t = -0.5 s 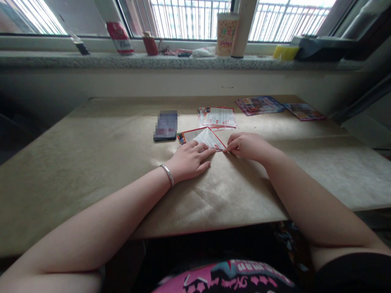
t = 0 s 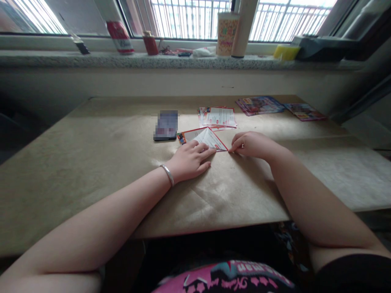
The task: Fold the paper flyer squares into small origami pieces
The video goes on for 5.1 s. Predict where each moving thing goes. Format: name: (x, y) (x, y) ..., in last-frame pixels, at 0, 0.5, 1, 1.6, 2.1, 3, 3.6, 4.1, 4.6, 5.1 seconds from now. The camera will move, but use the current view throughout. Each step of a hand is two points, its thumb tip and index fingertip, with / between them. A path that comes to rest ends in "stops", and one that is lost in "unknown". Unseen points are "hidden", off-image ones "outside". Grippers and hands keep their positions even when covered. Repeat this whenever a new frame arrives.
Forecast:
left hand: (212, 163)/(216, 151) (212, 164)/(217, 150) (212, 163)/(217, 152) (196, 155)/(205, 154) (181, 154)/(189, 158) (196, 154)/(196, 150) (200, 149)/(197, 153) (205, 150)/(200, 151) (200, 146)/(194, 147) (199, 146)/(194, 147)
right hand: (238, 149)/(231, 153) (227, 150)/(220, 153) (223, 151)/(221, 153) (225, 151)/(221, 154) (226, 151)/(220, 154) (218, 152)/(216, 152) (212, 152)/(211, 152) (212, 152)/(212, 153) (222, 148)/(222, 149) (230, 143)/(230, 144)

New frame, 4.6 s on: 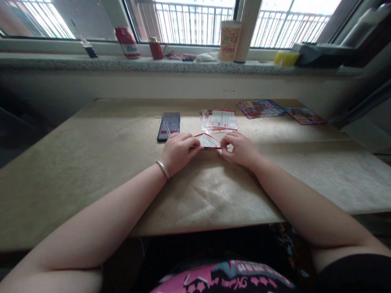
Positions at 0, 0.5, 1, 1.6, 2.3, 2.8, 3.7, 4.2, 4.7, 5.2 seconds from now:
red-edged paper flyer square: (207, 142) (207, 140) (207, 140) (207, 141) (210, 143) (214, 142) (214, 144) (215, 145) stops
left hand: (203, 147)/(197, 148) (202, 147)/(196, 148) (202, 147)/(197, 148) (210, 153)/(205, 155) (206, 152)/(203, 154) (203, 150)/(200, 151) (203, 154)/(200, 153) (207, 161)/(211, 157) (200, 152)/(198, 150) (206, 162)/(204, 147)
right hand: (224, 149)/(223, 150) (232, 145)/(231, 146) (230, 142)/(229, 143) (213, 153)/(213, 155) (220, 154)/(219, 156) (229, 152)/(229, 153) (230, 155)/(230, 156) (226, 145)/(221, 144) (229, 142)/(223, 136) (224, 148)/(221, 145)

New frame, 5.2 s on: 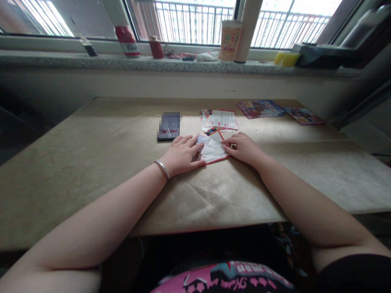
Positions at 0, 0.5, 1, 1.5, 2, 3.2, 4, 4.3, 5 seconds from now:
left hand: (206, 162)/(204, 146) (204, 161)/(204, 156) (198, 151)/(196, 154) (202, 159)/(206, 154) (204, 163)/(212, 150) (206, 163)/(214, 155) (207, 163)/(213, 152) (207, 163)/(212, 152) (206, 161)/(209, 153)
right hand: (224, 147)/(221, 145) (224, 149)/(223, 149) (219, 163)/(217, 154) (220, 158)/(221, 158) (224, 145)/(226, 149) (218, 148)/(222, 151) (221, 144)/(224, 146) (215, 148)/(219, 150) (216, 147)/(220, 149)

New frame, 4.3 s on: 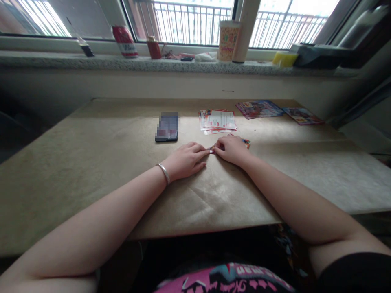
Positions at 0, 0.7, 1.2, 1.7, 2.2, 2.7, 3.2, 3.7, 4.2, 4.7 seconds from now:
left hand: (206, 164)/(211, 153) (205, 162)/(207, 154) (205, 162)/(207, 155) (194, 158)/(200, 156) (203, 160)/(209, 155) (205, 162)/(211, 154) (204, 161)/(210, 155) (203, 160)/(210, 155) stops
right hand: (214, 149)/(218, 151) (215, 148)/(219, 150) (214, 148)/(219, 150) (214, 148)/(218, 150) (211, 148)/(213, 151) (218, 147)/(220, 149) (218, 146)/(221, 146) (214, 151)/(211, 153) (215, 151)/(208, 155) (223, 147)/(221, 150)

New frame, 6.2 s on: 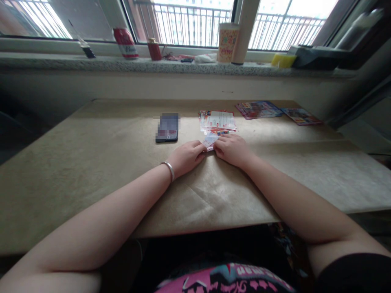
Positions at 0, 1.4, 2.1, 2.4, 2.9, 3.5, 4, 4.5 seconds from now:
left hand: (204, 155)/(205, 154) (202, 150)/(200, 153) (199, 146)/(196, 149) (198, 145)/(195, 149) (203, 151)/(200, 149) (202, 148)/(197, 151) (198, 146)/(193, 149) (197, 149)/(193, 152)
right hand: (216, 148)/(217, 149) (213, 149)/(212, 151) (225, 142)/(224, 144) (228, 141)/(226, 143) (222, 143)/(221, 145) (220, 146)/(218, 146) (230, 141)/(228, 141) (234, 139)/(234, 139)

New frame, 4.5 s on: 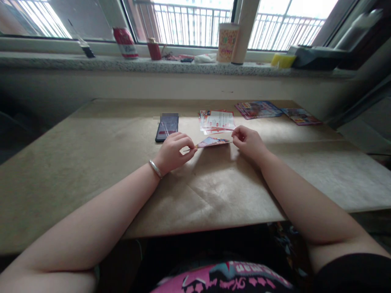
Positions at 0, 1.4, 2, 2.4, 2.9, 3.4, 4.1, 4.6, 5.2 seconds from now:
red-edged paper flyer square: (214, 142) (208, 152) (209, 157) (209, 158) (210, 154) (210, 154) (208, 155) (208, 154) (207, 145)
left hand: (197, 149)/(192, 151) (202, 158)/(206, 148) (200, 156)/(203, 146) (202, 156)/(202, 139) (194, 141)/(195, 129) (201, 160)/(204, 156) (200, 159)/(204, 147) (201, 169)/(202, 146) (199, 157)/(197, 151)
right hand: (234, 139)/(233, 138) (220, 145)/(213, 138) (218, 156)/(215, 148) (216, 165)/(211, 147) (218, 156)/(217, 141) (221, 147)/(215, 136) (211, 166)/(211, 144) (219, 151)/(222, 136) (214, 168)/(208, 152)

